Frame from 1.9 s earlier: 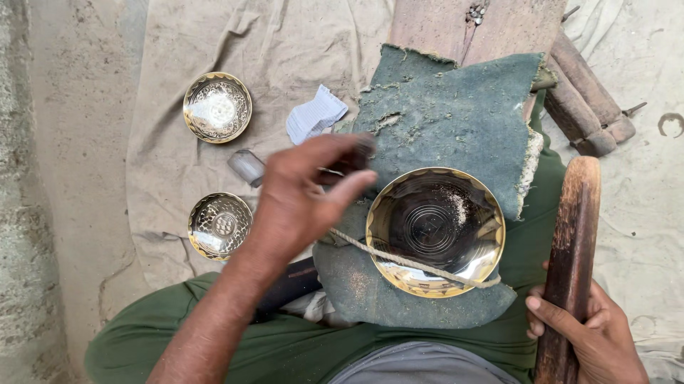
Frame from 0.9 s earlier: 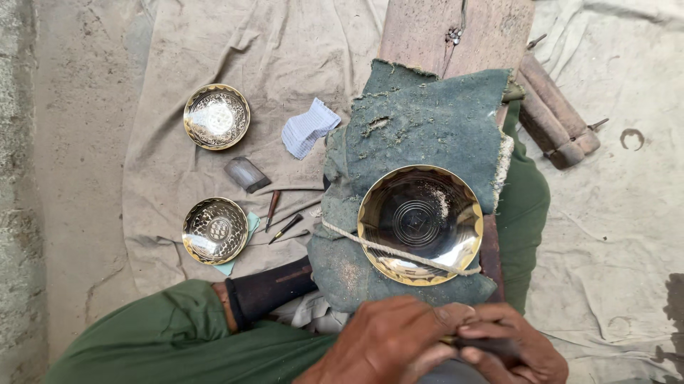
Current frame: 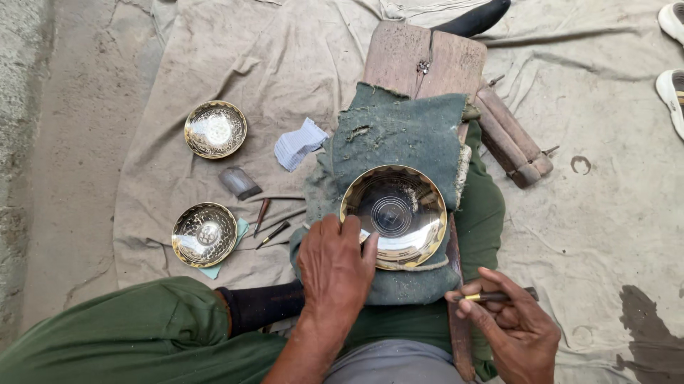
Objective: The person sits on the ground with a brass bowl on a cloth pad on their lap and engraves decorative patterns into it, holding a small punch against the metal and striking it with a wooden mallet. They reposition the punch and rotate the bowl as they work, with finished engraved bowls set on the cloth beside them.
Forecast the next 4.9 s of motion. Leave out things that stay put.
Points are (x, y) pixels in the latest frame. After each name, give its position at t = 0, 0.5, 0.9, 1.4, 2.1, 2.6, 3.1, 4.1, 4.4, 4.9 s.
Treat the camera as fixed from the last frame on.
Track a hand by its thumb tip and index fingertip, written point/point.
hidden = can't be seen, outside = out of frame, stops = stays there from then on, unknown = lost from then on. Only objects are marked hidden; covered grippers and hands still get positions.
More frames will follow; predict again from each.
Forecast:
large brass bowl with dark centre: (393, 217) (420, 222) (398, 255) (415, 236) (391, 253) (395, 255) stops
dark-handled punch with brass ferrule: (494, 297) (515, 311) (503, 295) (495, 271) (462, 243) (461, 236) (460, 232) (464, 240) (464, 244) (463, 246)
thin pale rope: (387, 266) (311, 222) stops
left hand: (376, 240)/(350, 229) (383, 201)/(388, 185) (411, 212)/(420, 202) (383, 228)/(371, 212) (381, 239)/(375, 209) (386, 242)/(380, 214) stops
right hand: (472, 306)/(486, 270) (491, 316)/(508, 297) (473, 304)/(483, 289) (480, 277)/(487, 263) (452, 250)/(453, 237) (451, 243)/(453, 230) (446, 240)/(448, 228) (449, 247)/(450, 236) (450, 253)/(452, 239) (450, 254)/(453, 239)

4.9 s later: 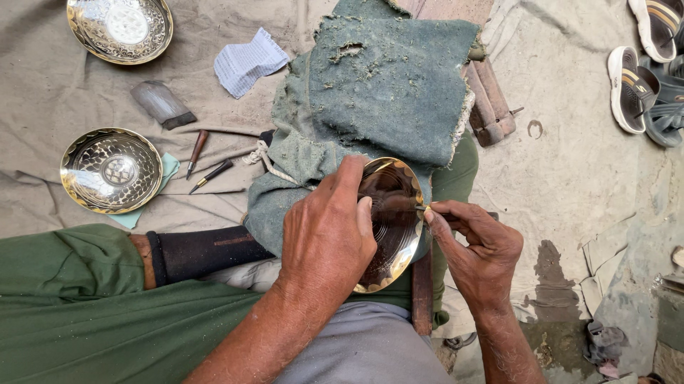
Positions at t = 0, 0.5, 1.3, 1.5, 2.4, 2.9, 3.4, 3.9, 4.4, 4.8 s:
large brass bowl with dark centre: (385, 224) (384, 230) (385, 230) (385, 229) (382, 222) (383, 219) (382, 219) (380, 175) (387, 145) (387, 145)
dark-handled punch with brass ferrule: (447, 211) (448, 212) (449, 218) (449, 218) (447, 233) (450, 193) (447, 192) (458, 260) (431, 248) (457, 231)
thin pale rope: (278, 174) (278, 174) (278, 174) (278, 174) (278, 174) (278, 174) (278, 174) (278, 174) (389, 215) (379, 208)
left hand: (366, 206)/(358, 167) (362, 212)/(356, 176) (363, 212)/(355, 177) (362, 210)/(354, 176) (365, 203)/(355, 158) (368, 197)/(361, 158) (368, 197)/(362, 158) (349, 157)/(342, 127) (362, 219)/(378, 195) (345, 195)/(346, 178)
right hand: (431, 219)/(437, 203) (431, 219)/(436, 203) (431, 223)/(437, 209) (430, 225)/(436, 210) (437, 238)/(445, 222) (432, 200)/(439, 186) (432, 201)/(437, 190) (434, 261)/(458, 245) (416, 231)/(418, 236) (429, 206)/(444, 213)

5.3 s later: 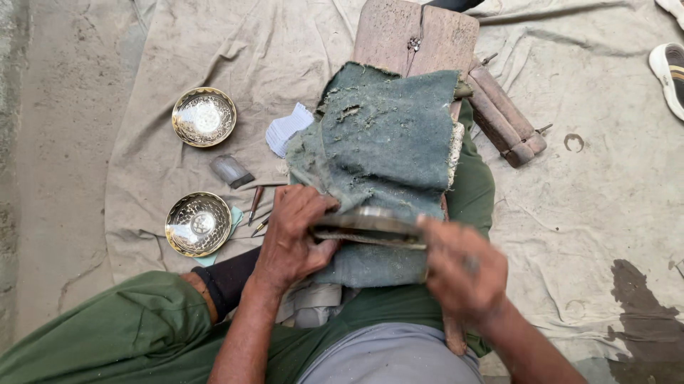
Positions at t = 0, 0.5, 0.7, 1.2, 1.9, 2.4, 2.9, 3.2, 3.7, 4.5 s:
large brass bowl with dark centre: (370, 226) (391, 184) (385, 185) (394, 178) (396, 176) (396, 176) (392, 192) (386, 203) stops
wooden mallet stick: (453, 325) (453, 325) (453, 325) (453, 325) (474, 263) (482, 239) (444, 180) (454, 208) (478, 163) (468, 187)
dark-handled punch with brass ferrule: (466, 262) (450, 215) (450, 210) (463, 190) (444, 271) (341, 177) (342, 229) (340, 241) (327, 201) (339, 231)
thin pale rope: (369, 240) (367, 225) (360, 219) (369, 216) (357, 186) (357, 186) (365, 220) (368, 212) (379, 174) (378, 210)
left hand: (346, 229)/(335, 201) (323, 224)/(319, 213) (306, 190)/(310, 190) (299, 189)/(306, 179) (414, 282)/(424, 250) (345, 194)/(346, 172) (350, 235)/(351, 202) (356, 219)/(351, 206) (351, 194)/(342, 168) (359, 214)/(345, 176)
right hand: (434, 241)/(439, 251) (433, 204)/(448, 207) (430, 198)/(443, 202) (442, 173)/(451, 171) (428, 275)/(467, 237) (483, 284)/(515, 238) (430, 223)/(449, 207) (434, 261)/(449, 234) (455, 206)/(471, 195) (441, 232)/(452, 216)

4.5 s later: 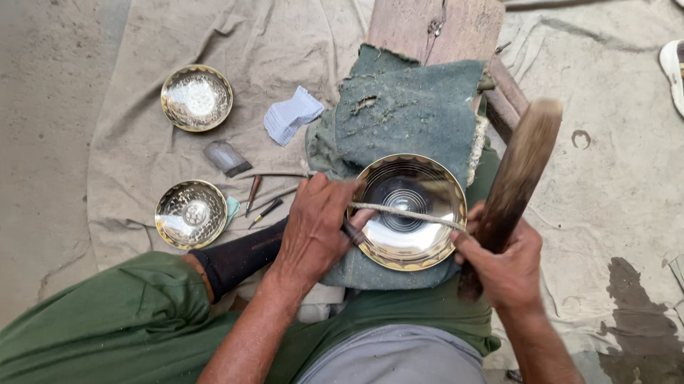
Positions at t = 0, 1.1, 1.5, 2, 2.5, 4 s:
wooden mallet stick: (511, 197) (536, 246) (583, 215) (525, 198) (513, 202) (500, 253)
dark-handled punch with brass ferrule: (352, 231) (421, 135) (419, 123) (440, 143) (437, 151) (253, 176)
thin pale rope: (398, 212) (413, 194) stops
left hand: (373, 214)/(360, 173) (421, 156)/(433, 126) (418, 149)/(428, 116) (410, 148)/(441, 133) (406, 152)/(446, 139) (251, 177)/(256, 168)
right hand: (455, 233)/(467, 217) (495, 278)/(505, 247) (516, 255)/(547, 220) (516, 240)/(542, 203) (518, 233)/(539, 204) (474, 255)/(477, 244)

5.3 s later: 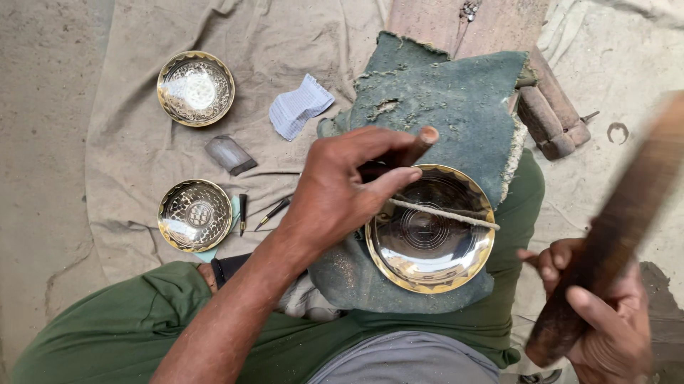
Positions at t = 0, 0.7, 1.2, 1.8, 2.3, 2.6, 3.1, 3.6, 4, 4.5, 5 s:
wooden mallet stick: (611, 229) (613, 218) (579, 208) (574, 216) (593, 224) (538, 226) (566, 260) (533, 277) (527, 284) (510, 275) (591, 252)
reddish wooden-handled punch: (415, 149) (470, 151) (480, 163) (479, 171) (478, 169) (478, 180) (481, 189) (474, 203) (470, 205) (467, 206) (437, 154)
left hand: (417, 176)/(423, 146) (455, 170)/(468, 141) (451, 164)/(493, 149) (455, 171)/(471, 160) (461, 169)/(472, 157) (479, 180)/(463, 170) (490, 190)/(457, 180) (495, 210)/(452, 194) (484, 206)/(441, 194) (478, 211)/(434, 193) (428, 173)/(439, 141)
right hand: (558, 291)/(573, 236) (540, 276)/(579, 226) (548, 270)/(593, 201) (545, 266)/(581, 220) (535, 265)/(581, 211) (521, 278)/(557, 234) (499, 287)/(537, 260) (484, 304)/(528, 273) (476, 308)/(513, 275) (480, 307)/(510, 281) (527, 295)/(567, 257)

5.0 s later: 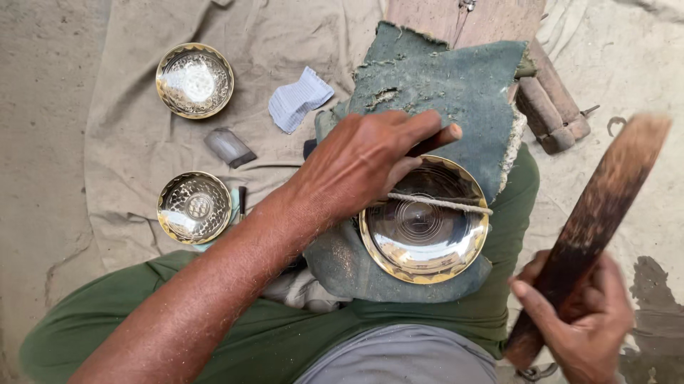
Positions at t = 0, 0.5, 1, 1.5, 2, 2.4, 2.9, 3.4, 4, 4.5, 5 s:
wooden mallet stick: (588, 241) (549, 173) (596, 172) (538, 183) (544, 194) (527, 207) (543, 228) (515, 253) (511, 271) (533, 272) (500, 270)
reddish wooden-handled punch: (435, 141) (444, 150) (446, 148) (451, 154) (451, 153) (450, 157) (453, 166) (451, 179) (449, 191) stops
left hand: (426, 161)/(436, 129) (418, 160)/(450, 137) (424, 156)/(457, 134) (428, 159)/(435, 152) (433, 155)/(434, 150) (435, 158)/(428, 155) (453, 168)/(446, 165) (459, 182)/(422, 182) (442, 185)/(424, 186) (451, 197)/(416, 190) (449, 192)/(421, 191)
right hand: (524, 284)/(565, 246) (526, 240)/(559, 191) (527, 237)/(548, 208) (524, 252)/(545, 223) (518, 247)/(535, 216) (507, 252)/(522, 222) (504, 275)/(514, 241) (492, 295)/(501, 265) (495, 296)/(498, 282) (507, 292)/(499, 287) (495, 302)/(492, 297)

